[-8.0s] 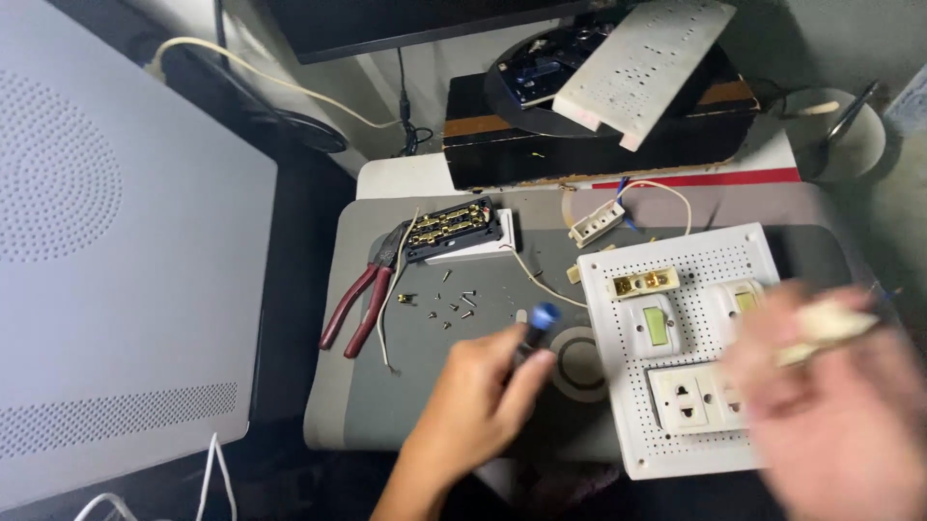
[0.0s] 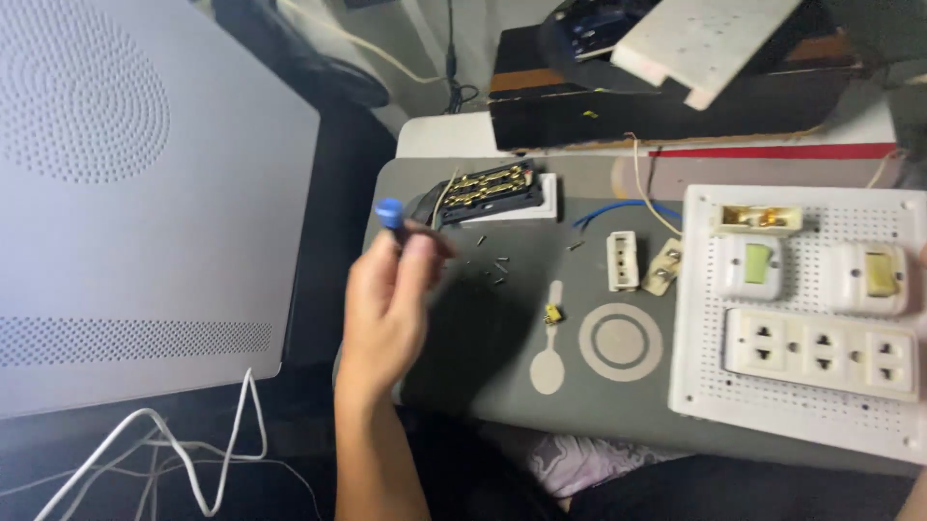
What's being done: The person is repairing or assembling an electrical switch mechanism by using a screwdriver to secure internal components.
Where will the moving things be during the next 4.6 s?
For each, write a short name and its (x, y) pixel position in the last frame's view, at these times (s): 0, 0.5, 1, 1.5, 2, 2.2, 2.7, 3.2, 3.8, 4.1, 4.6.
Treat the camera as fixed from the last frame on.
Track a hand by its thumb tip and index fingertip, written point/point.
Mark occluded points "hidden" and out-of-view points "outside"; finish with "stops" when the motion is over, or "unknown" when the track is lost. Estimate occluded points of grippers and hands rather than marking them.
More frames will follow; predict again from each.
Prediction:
black screwdriver with blue cap: (397, 232) (503, 273) (421, 220) (380, 236) (390, 234) (389, 233) (455, 271) (525, 288) (531, 288) (531, 288) (499, 267)
cream fuse holder with brass contacts: hidden hidden (791, 322) (615, 356) (611, 356) (608, 356) (609, 348) (620, 348) (626, 345) (631, 343) (634, 340)
small screw: hidden hidden hidden (438, 260) (435, 257) (437, 254) (539, 325) (614, 341) (621, 334) (621, 332) (578, 315)
left hand: (428, 242)/(453, 258) (521, 293)/(505, 281) (430, 233)/(443, 232) (387, 229)/(372, 215) (406, 231)/(395, 226) (401, 228)/(388, 223) (439, 246)/(402, 197) (515, 265)/(475, 222) (523, 265)/(474, 222) (524, 266)/(472, 221) (485, 244)/(471, 222)

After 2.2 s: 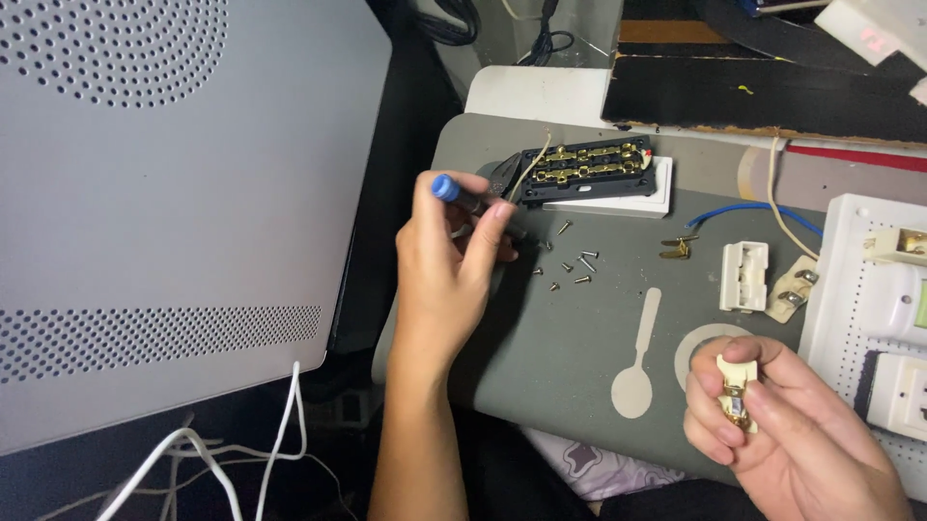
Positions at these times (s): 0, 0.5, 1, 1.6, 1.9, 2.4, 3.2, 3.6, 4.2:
black screwdriver with blue cap: (485, 211) (590, 277) (680, 310) (690, 312) (697, 314) (635, 275) (655, 292) (661, 296) (675, 310)
cream fuse holder with brass contacts: (736, 392) (767, 394) (778, 395) (789, 393) (792, 390) (808, 391) (779, 384) (787, 387) (787, 385)
small screw: (547, 246) (713, 367) (810, 399) (822, 392) (832, 392) (742, 351) (757, 387) stops
left hand: (502, 207)/(483, 198) (583, 244)/(526, 171) (684, 283)/(614, 215) (693, 283)/(619, 215) (698, 287)/(625, 216) (629, 246)/(602, 213) (640, 255)/(642, 248) (649, 262)/(649, 249) (673, 289)/(658, 269)
right hand: (745, 391)/(726, 363) (779, 396)/(757, 366) (791, 392)/(763, 367) (800, 385)/(772, 364) (803, 382)/(778, 358) (816, 381)/(793, 358) (752, 398)/(762, 364) (741, 403)/(777, 368) (730, 399)/(779, 366)

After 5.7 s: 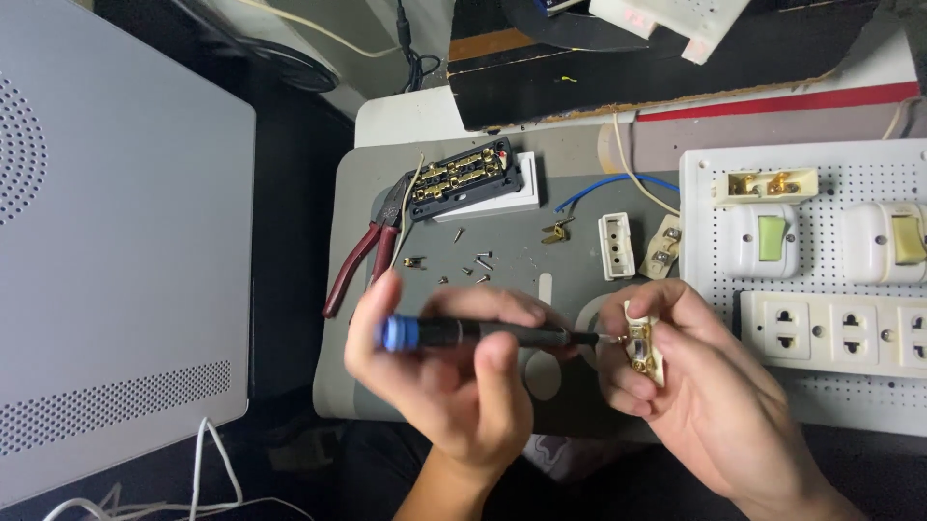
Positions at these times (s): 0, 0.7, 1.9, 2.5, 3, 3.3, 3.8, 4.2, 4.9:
black screwdriver with blue cap: (492, 334) (521, 356) (559, 351) (544, 350) (550, 345) (550, 343) (551, 344) (549, 348) (548, 354)
cream fuse holder with brass contacts: (643, 344) (642, 353) (683, 334) (683, 334) (691, 331) (686, 331) (687, 333) (680, 335) (680, 327)
small screw: (623, 340) (635, 340) (682, 323) (679, 328) (685, 324) (684, 327) (687, 326) (679, 328) hidden
left hand: (494, 343)/(409, 289) (539, 379)/(450, 348) (580, 378)/(543, 353) (572, 375)/(526, 343) (570, 366)/(550, 334) (566, 357)/(558, 330) (567, 360)/(565, 323) (563, 367)/(564, 336) (555, 364)/(552, 356)
right hand: (657, 335)/(637, 325) (645, 339)/(631, 332) (695, 326)/(683, 333) (695, 333)/(682, 345) (703, 334)/(690, 343) (701, 335)/(686, 346) (701, 336)/(688, 348) (690, 339)/(678, 351) (677, 350)/(660, 360)

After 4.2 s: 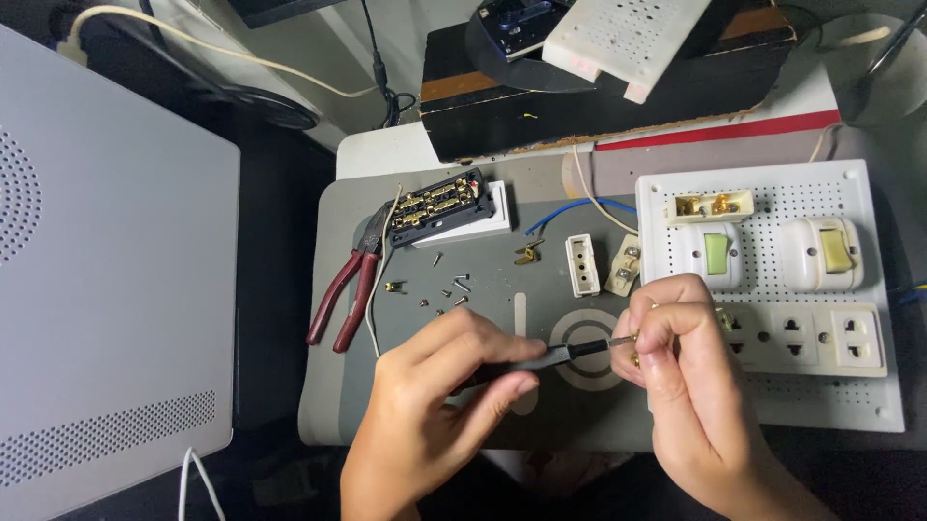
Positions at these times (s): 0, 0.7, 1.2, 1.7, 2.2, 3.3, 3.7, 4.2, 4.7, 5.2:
black screwdriver with blue cap: (521, 362) (522, 368) (523, 371) (524, 376) (522, 376) (541, 369) (564, 378) (577, 389) (541, 399) (551, 408)
cream fuse holder with brass contacts: (642, 344) (641, 337) hidden hidden hidden (674, 326) (706, 336) (707, 362) (662, 375) (675, 373)
small screw: (636, 337) hidden hidden hidden hidden (654, 332) (670, 346) hidden hidden hidden
left hand: (534, 379)/(535, 350) (528, 376)/(526, 369) (535, 382)/(534, 364) (547, 386)/(541, 373) (550, 382)/(548, 375) (561, 382)/(570, 352) (590, 386)/(614, 358) (580, 397)/(618, 371) (554, 407)/(590, 377) (565, 415)/(594, 375)
right hand: (650, 348)/(641, 359) (639, 358)/(625, 369) (639, 356)/(622, 366) (643, 357)/(626, 365) (642, 355)/(624, 363) (678, 346)/(645, 266) (690, 355)/(646, 307) (688, 384)/(639, 337) (650, 395)/(606, 356) (661, 393)/(616, 352)

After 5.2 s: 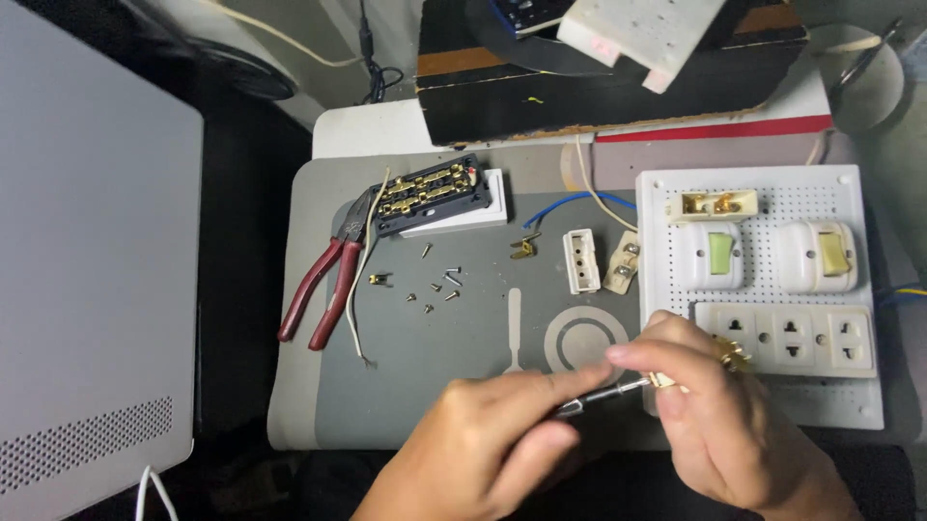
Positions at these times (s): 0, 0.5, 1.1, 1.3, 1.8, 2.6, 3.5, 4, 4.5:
black screwdriver with blue cap: (558, 410) (595, 396) (555, 412) (555, 411) (556, 394) (552, 411) (593, 372) (559, 372) (512, 314)
cream fuse holder with brass contacts: (684, 373) (682, 370) (690, 384) (683, 380) (675, 361) (674, 375) (658, 349) (688, 336) (667, 350)
left hand: (574, 418)/(604, 375) (566, 402)/(596, 360) (574, 425)/(610, 392) (573, 424)/(603, 391) (568, 406)/(601, 382) (575, 420)/(608, 386) (553, 390)/(589, 359) (563, 383)/(586, 340) (509, 352)/(535, 304)
right hand: (668, 393)/(621, 350) (664, 390)/(620, 346) (654, 410)/(604, 372) (649, 408)/(599, 370) (651, 386)/(610, 344) (652, 403)/(603, 362) (637, 370)/(596, 334) (661, 349)/(625, 307) (634, 347)/(624, 314)

